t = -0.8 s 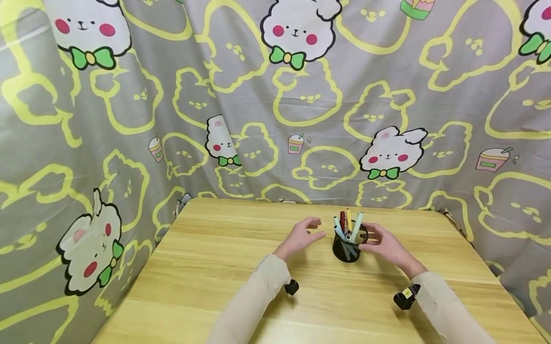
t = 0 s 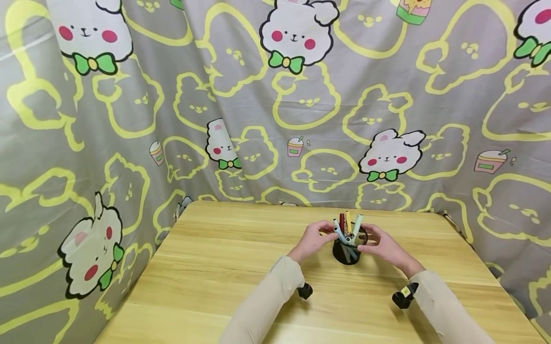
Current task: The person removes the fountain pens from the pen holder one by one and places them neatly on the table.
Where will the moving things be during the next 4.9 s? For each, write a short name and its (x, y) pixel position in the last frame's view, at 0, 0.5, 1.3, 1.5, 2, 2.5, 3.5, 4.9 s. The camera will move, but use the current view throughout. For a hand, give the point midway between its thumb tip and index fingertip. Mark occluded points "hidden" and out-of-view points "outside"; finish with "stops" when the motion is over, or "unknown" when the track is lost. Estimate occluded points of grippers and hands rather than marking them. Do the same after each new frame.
light blue fountain pen: (343, 239) (342, 238) (335, 226) (331, 222) (300, 224) (281, 242) (269, 253) (263, 256)
left hand: (340, 234) (341, 232) (327, 213) (320, 207) (294, 206) (279, 222) (268, 236) (267, 239)

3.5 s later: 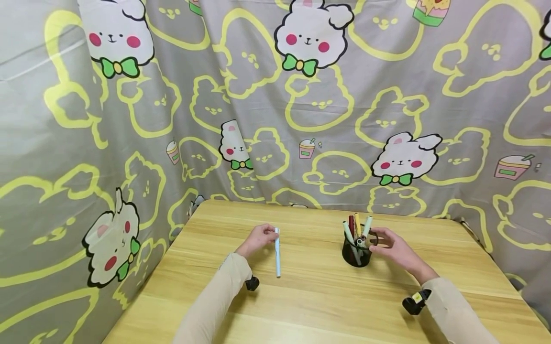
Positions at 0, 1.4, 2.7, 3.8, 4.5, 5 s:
light blue fountain pen: (278, 253) (271, 255) (266, 255) (270, 255) (289, 258) (298, 258)
left hand: (278, 236) (277, 240) (273, 238) (276, 239) (295, 242) (302, 243)

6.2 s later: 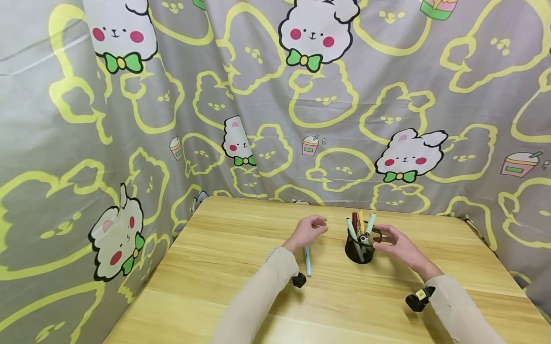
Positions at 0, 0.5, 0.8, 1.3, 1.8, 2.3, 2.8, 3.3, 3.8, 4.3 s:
pale green fountain pen: (354, 235) (354, 235) (354, 235) (355, 235) (355, 236) (353, 233) (350, 226) (341, 213) (317, 219) (295, 230)
left hand: (329, 225) (347, 219) (349, 220) (354, 223) (354, 224) (351, 219) (347, 208) (333, 195) (313, 198) (292, 209)

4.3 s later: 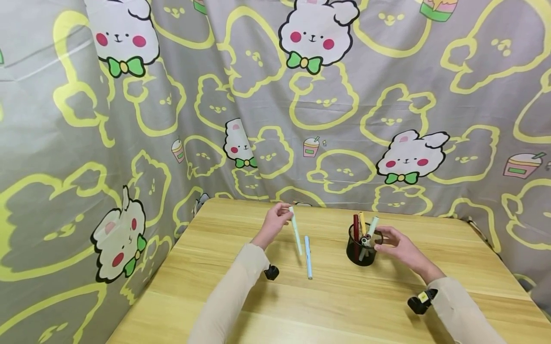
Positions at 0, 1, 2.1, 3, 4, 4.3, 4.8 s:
pale green fountain pen: (296, 231) (288, 247) (290, 253) (292, 255) (293, 256) stops
left hand: (293, 210) (287, 228) (293, 234) (294, 238) (294, 237) (295, 239) (297, 240)

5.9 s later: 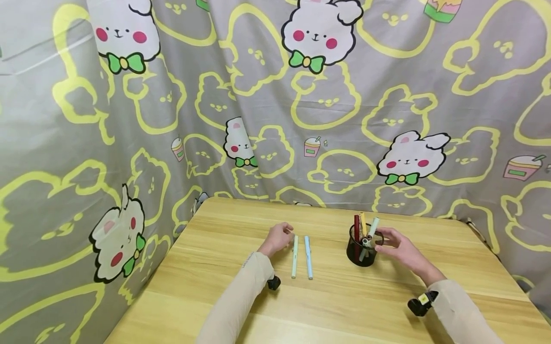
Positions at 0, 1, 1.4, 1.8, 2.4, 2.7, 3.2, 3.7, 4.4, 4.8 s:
pale green fountain pen: (364, 245) (364, 245) (364, 245) (364, 244) (363, 243) (363, 242) (362, 240) (359, 239) (353, 232) (345, 225)
left hand: (295, 234) (359, 241) (367, 244) (370, 244) (370, 243) (369, 243) (364, 238) (359, 230) (348, 216) (335, 208)

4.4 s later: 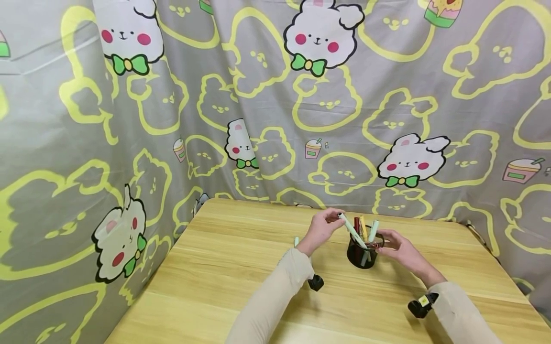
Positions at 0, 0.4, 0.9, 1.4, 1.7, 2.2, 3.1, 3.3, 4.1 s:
pale green fountain pen: (354, 233) (346, 226) (337, 223) (316, 227) (297, 235) (283, 243) (282, 253) (283, 255) (287, 258)
left hand: (348, 218) (336, 209) (325, 208) (304, 209) (287, 214) (278, 221) (280, 235) (282, 237) (288, 241)

